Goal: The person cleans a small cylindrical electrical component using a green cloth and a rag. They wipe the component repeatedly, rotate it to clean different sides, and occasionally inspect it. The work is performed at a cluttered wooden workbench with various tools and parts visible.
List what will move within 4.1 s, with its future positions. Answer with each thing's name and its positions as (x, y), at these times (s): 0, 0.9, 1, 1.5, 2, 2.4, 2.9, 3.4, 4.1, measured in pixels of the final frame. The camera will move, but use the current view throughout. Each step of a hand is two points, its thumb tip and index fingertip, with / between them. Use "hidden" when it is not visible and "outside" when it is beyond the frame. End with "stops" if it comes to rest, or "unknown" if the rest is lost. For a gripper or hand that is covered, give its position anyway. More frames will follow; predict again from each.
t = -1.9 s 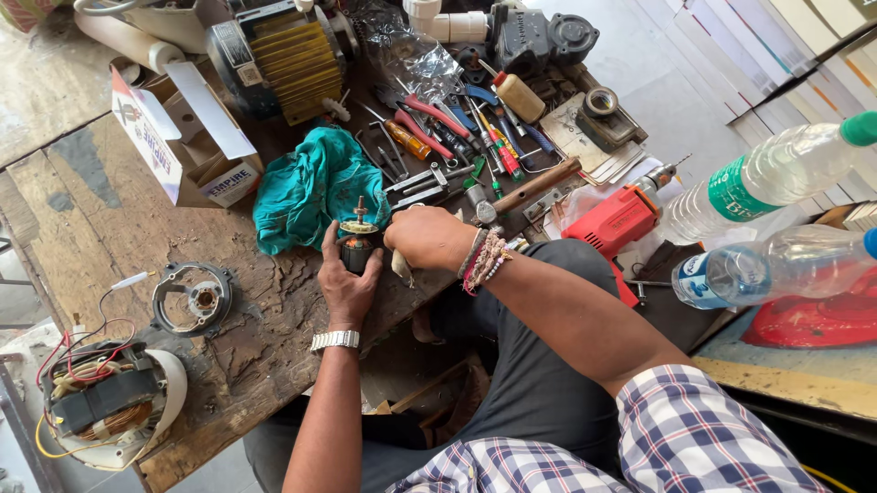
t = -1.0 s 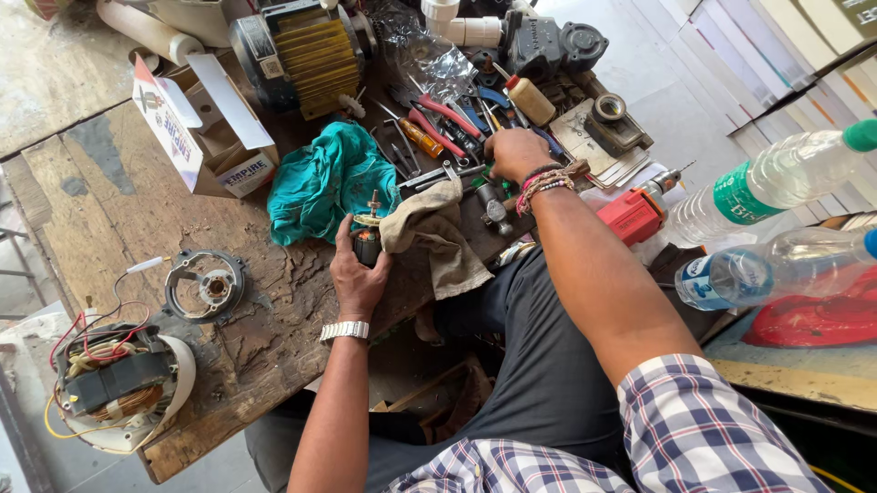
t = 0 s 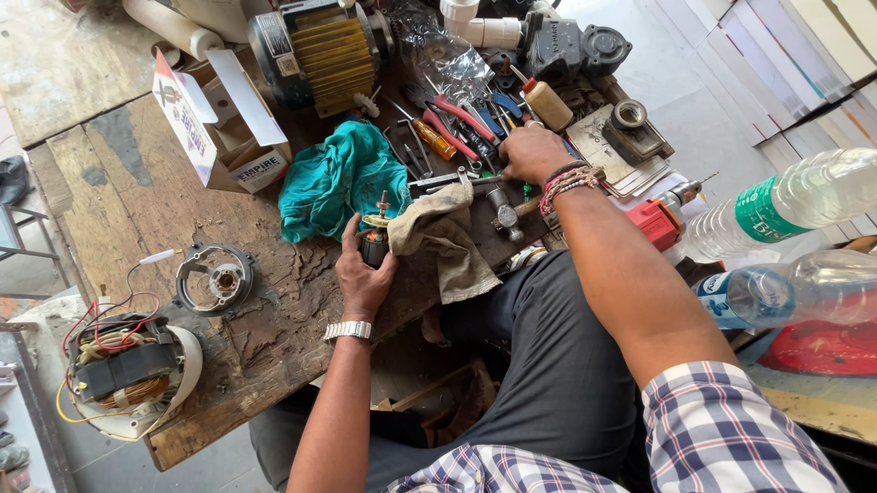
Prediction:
small motor armature (rotor): (375, 240) (358, 190) (373, 167) (400, 181) (424, 205) (410, 200) (399, 198) (402, 200) (400, 207)
small green-handled screwdriver: (504, 178) (449, 173) (430, 188) (428, 170) (459, 164) (431, 164) (420, 165) (422, 159) (427, 161)
left hand: (392, 248)/(355, 212) (384, 199)/(332, 160) (398, 186)/(341, 140) (427, 192)/(379, 149) (447, 218)/(395, 162) (434, 209)/(380, 159) (417, 209)/(364, 162) (425, 210)/(374, 169) (404, 215)/(407, 188)
right hand: (506, 178)/(506, 163) (461, 172)/(464, 163) (444, 185)/(445, 177) (434, 161)/(433, 161) (448, 124)/(447, 124) (429, 158)/(425, 145) stops

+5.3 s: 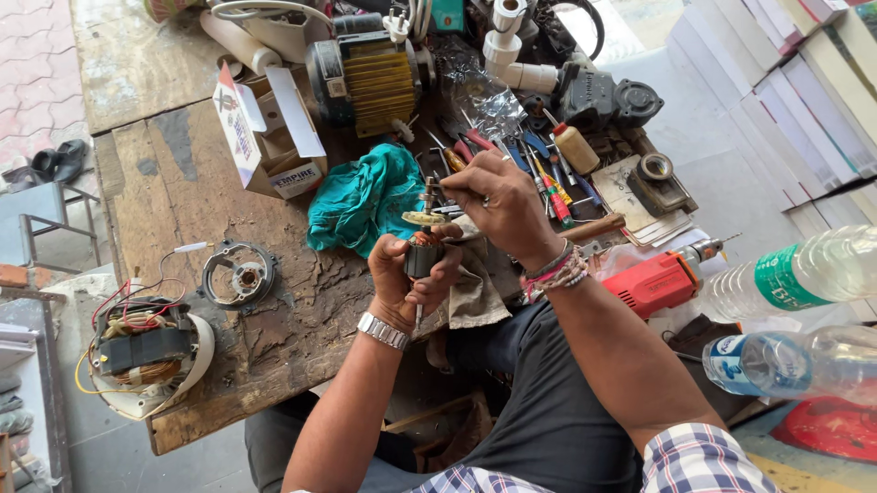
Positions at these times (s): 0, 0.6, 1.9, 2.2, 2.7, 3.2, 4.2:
small motor armature (rotor): (423, 246) (431, 239) (424, 217) (426, 215) (429, 223) (428, 226) (425, 238)
small green-handled screwdriver: (449, 190) (492, 172) (447, 184) (450, 179) (447, 185) (448, 182) (495, 174)
left hand: (397, 239)/(448, 230) (421, 244)/(442, 218) (435, 239)/(406, 205) (431, 239)/(410, 204) (441, 240)/(409, 201) (445, 244)/(410, 199) (419, 267)/(437, 235)
right hand: (449, 195)/(446, 184) (477, 164)/(479, 153) (455, 187)/(457, 179) (460, 185)/(465, 186) (457, 190)/(457, 179) (458, 187)/(455, 176) (471, 168)/(476, 161)

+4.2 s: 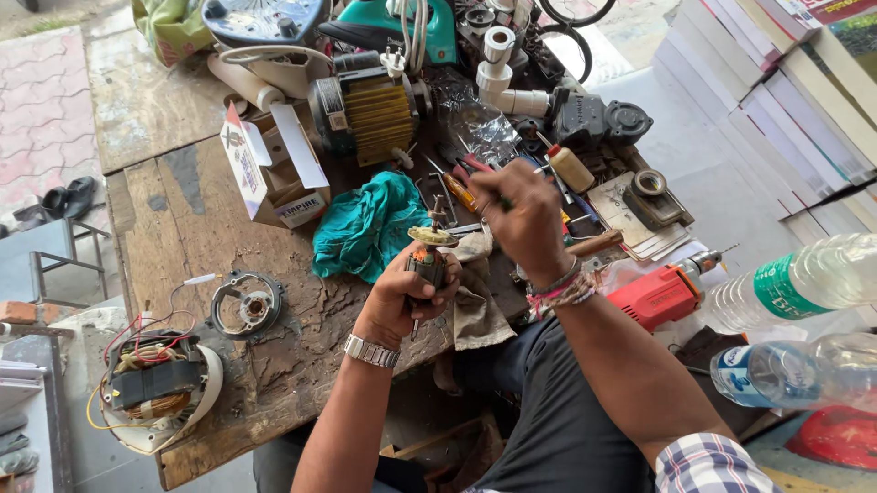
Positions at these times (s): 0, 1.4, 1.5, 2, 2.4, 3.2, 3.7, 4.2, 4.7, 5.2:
small motor armature (rotor): (428, 260) (388, 270) (388, 263) (401, 215) (399, 219) (429, 218) (418, 218) (428, 224) (419, 220) (428, 223)
small green-handled screwdriver: (493, 196) hidden hidden (529, 246) (529, 246) (529, 246) (529, 246) hidden hidden hidden
metal bearing puller: hidden (459, 234) (462, 235) (490, 176) (479, 216) (492, 202) (431, 173) (430, 198) (427, 201) (428, 205)
left hand: (423, 289)/(440, 256) (400, 287)/(379, 245) (398, 282)/(380, 237) (423, 230)/(400, 196) (424, 225)/(406, 202) (458, 228)/(428, 194) (455, 225)/(413, 183) (463, 230)/(428, 197) (452, 227)/(427, 200) (457, 232)/(434, 208)
right hand: (470, 191)/(474, 184) (490, 241)/(478, 226) (494, 239)/(482, 222) (490, 187)/(484, 182) (488, 222)/(476, 209) (489, 192)/(490, 187) (446, 136)/(439, 119) (426, 164)/(423, 144) (432, 166)/(412, 145) (432, 167)/(409, 147)

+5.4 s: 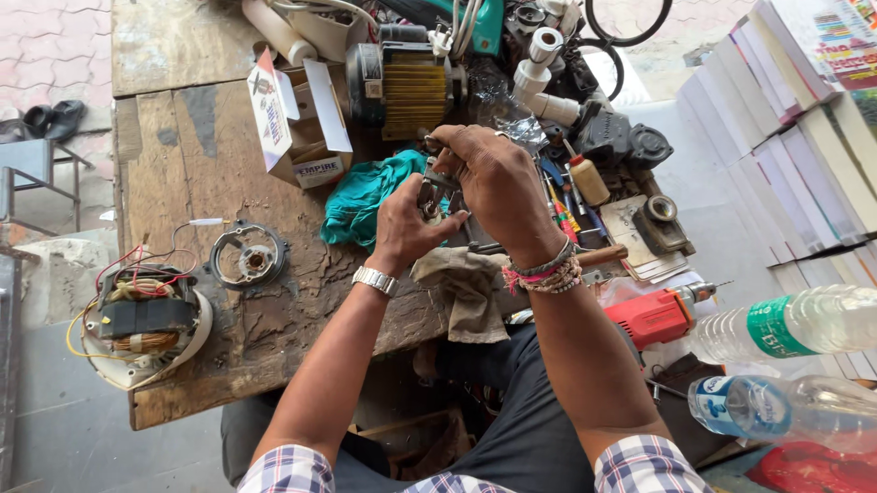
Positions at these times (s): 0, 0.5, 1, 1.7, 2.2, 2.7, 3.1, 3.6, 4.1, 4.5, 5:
left hand: (463, 217)/(429, 196) (450, 216)/(437, 194) (461, 211)/(445, 190) (455, 210)/(445, 201) (454, 213)/(444, 213) (455, 214)/(444, 213) (450, 220)/(442, 215) (444, 209)/(436, 206) (456, 214)/(442, 197) (459, 211)/(447, 201) (454, 215)/(446, 211)
right hand: (453, 157)/(437, 131) (447, 153)/(436, 127) (443, 151)/(441, 128) (442, 151)/(439, 131) (451, 153)/(443, 129) (453, 151)/(438, 130) (458, 161)/(433, 157) (446, 160)/(416, 151) (470, 157)/(443, 149) (473, 158)/(448, 150) (466, 166)/(453, 154)

